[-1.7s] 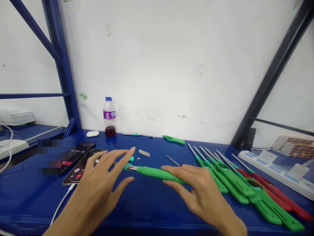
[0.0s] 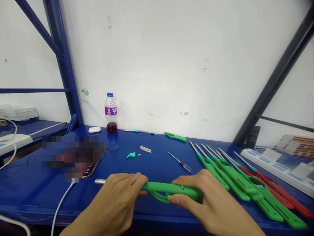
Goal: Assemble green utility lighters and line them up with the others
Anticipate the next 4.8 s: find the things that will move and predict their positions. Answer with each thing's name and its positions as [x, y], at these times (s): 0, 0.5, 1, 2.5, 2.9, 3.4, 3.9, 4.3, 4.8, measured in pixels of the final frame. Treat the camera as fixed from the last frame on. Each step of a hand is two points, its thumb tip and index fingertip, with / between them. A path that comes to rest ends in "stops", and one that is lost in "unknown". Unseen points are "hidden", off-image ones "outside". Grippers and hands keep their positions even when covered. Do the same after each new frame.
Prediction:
green utility lighter: [155, 187] [155, 185] [155, 183] [152, 178] stops
small screwdriver: [180, 162] [180, 162] [180, 162] [169, 152] [157, 139] [156, 141] [175, 138] [176, 160] [173, 165]
left hand: [129, 188]/[147, 188] [134, 184]/[149, 185] [139, 182]/[156, 174] [143, 179]/[157, 174] [146, 180]/[158, 176] [147, 178]/[158, 174] [151, 182]/[155, 171] stops
right hand: [168, 194]/[174, 204] [166, 188]/[179, 211] [176, 159]/[166, 167] [175, 155]/[171, 157] [151, 150]/[155, 147] [149, 150]/[149, 148] [167, 149]/[173, 149] [177, 168]/[180, 172] [176, 172]/[176, 174]

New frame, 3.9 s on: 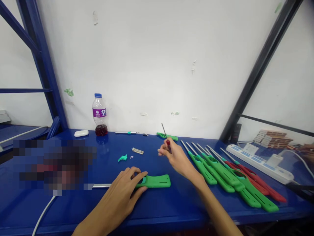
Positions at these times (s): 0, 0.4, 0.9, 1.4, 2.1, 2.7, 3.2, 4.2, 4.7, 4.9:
small screwdriver: [167, 138] [168, 161] [165, 165] [170, 169] [169, 170] [171, 171] [170, 172] [181, 157] [174, 162] [173, 162]
right hand: [159, 150]/[165, 150] [170, 168]/[172, 172] [169, 172]/[169, 174] [171, 176]/[176, 182] [170, 175]/[176, 182] [172, 176]/[178, 183] [172, 175]/[177, 183] [181, 151]/[180, 154] [175, 152]/[172, 155] [173, 153]/[170, 155]

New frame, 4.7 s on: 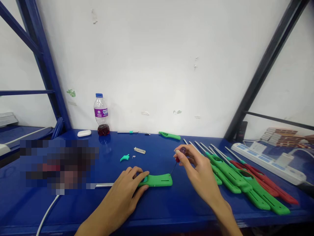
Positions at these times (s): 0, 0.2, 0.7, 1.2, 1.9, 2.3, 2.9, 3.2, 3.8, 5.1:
right hand: [178, 151]/[175, 154] [175, 152]/[172, 155] [175, 153]/[171, 154] [174, 158]/[167, 152] [177, 153]/[172, 145] [177, 156]/[167, 146] [179, 153]/[173, 151] [179, 153]/[173, 148] [176, 156]/[168, 144] [173, 156]/[165, 144]

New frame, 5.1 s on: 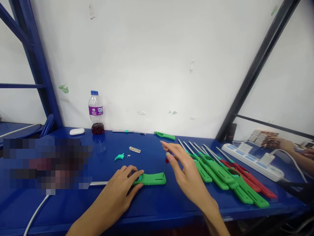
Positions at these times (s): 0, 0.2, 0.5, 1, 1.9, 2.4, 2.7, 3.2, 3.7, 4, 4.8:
green utility lighter: [139, 179] [138, 179] [139, 178] [139, 178] [181, 151] [187, 161] [185, 161] [181, 161] stops
small screwdriver: [167, 161] [166, 162] [168, 162] [172, 152] [160, 165] stops
green lighter shell half, inner side: [165, 136] [165, 136] [165, 136] [165, 136] [165, 136] [165, 136] [165, 136] [163, 135] [152, 154] [152, 175] [152, 175]
green lighter shell cover: [165, 135] [165, 135] [165, 135] [165, 135] [165, 135] [165, 135] [165, 135] [163, 134] [152, 152] [155, 152] [161, 149]
left hand: [140, 181]/[146, 171] [140, 181]/[145, 171] [140, 181]/[146, 171] [138, 182]/[145, 172] [136, 182]/[146, 186] [139, 180]/[149, 186] [139, 182]/[148, 188] [138, 182]/[147, 190] [138, 182]/[146, 189] [137, 181]/[146, 189] [134, 177]/[140, 159]
right hand: [168, 154]/[160, 143] [166, 154]/[159, 147] [169, 154]/[162, 145] [178, 147]/[176, 147] [183, 158]/[184, 165] [188, 165]/[192, 171] [189, 158]/[191, 157] [164, 134]/[165, 130] [160, 156]/[158, 153] [160, 158]/[158, 152] [128, 136]/[129, 131]

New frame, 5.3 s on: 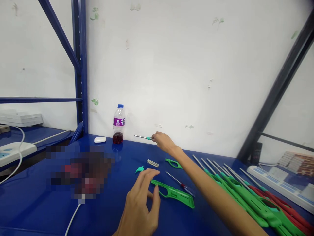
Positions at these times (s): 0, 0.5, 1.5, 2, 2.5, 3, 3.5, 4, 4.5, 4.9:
green lighter shell half, inner side: [174, 193] [174, 193] [175, 198] [172, 199] [172, 201] [171, 201] [174, 199] stops
metal nozzle tube with wires: [151, 138] [178, 188] [156, 170] [155, 187] [150, 198] [152, 198] [157, 190] [157, 187] [159, 186] [158, 191]
left hand: [156, 187]/[160, 174] [165, 191]/[172, 177] [145, 172]/[145, 170] [141, 185]/[143, 190] [145, 198]/[152, 192] [147, 196]/[154, 199] [149, 188]/[156, 192] [151, 184]/[156, 187] [152, 186]/[157, 188] [150, 189]/[156, 193]
right hand: [152, 144]/[151, 139] [182, 187]/[171, 170] [181, 203]/[177, 181] [175, 192]/[172, 185] [173, 205]/[169, 198] [176, 208]/[172, 195] [177, 193]/[178, 195] [177, 194]/[180, 199] [179, 187]/[182, 201] [178, 194]/[177, 195]

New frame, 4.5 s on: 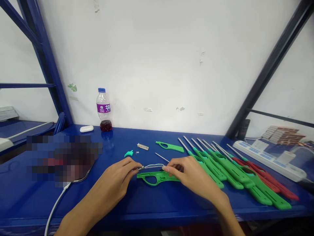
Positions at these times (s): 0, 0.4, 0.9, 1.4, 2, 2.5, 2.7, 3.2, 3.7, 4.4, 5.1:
green lighter shell half, inner side: [158, 177] [158, 177] [158, 179] [159, 180] [159, 181] [159, 180] [159, 179] [158, 176] [158, 176] [165, 181] [165, 181]
metal nozzle tube with wires: [139, 168] [139, 173] [137, 176] [138, 175] [138, 175] [138, 175] [138, 175] [136, 174] [136, 174] [140, 175] [137, 176]
left hand: [136, 168]/[144, 169] [136, 171]/[143, 174] [135, 172]/[140, 180] [133, 173]/[141, 177] [133, 172]/[140, 177] [129, 173]/[141, 176] [128, 173]/[139, 175] [125, 174]/[138, 175] [128, 172]/[137, 176] [136, 174]/[149, 165] [128, 163]/[133, 159]
right hand: [163, 166]/[167, 178] [163, 172]/[163, 173] [161, 178]/[162, 180] [164, 181]/[165, 185] [165, 179]/[165, 185] [170, 181]/[172, 192] [168, 180]/[170, 191] [165, 177]/[162, 183] [165, 178]/[159, 182] [176, 149]/[171, 144] [169, 149]/[165, 147]

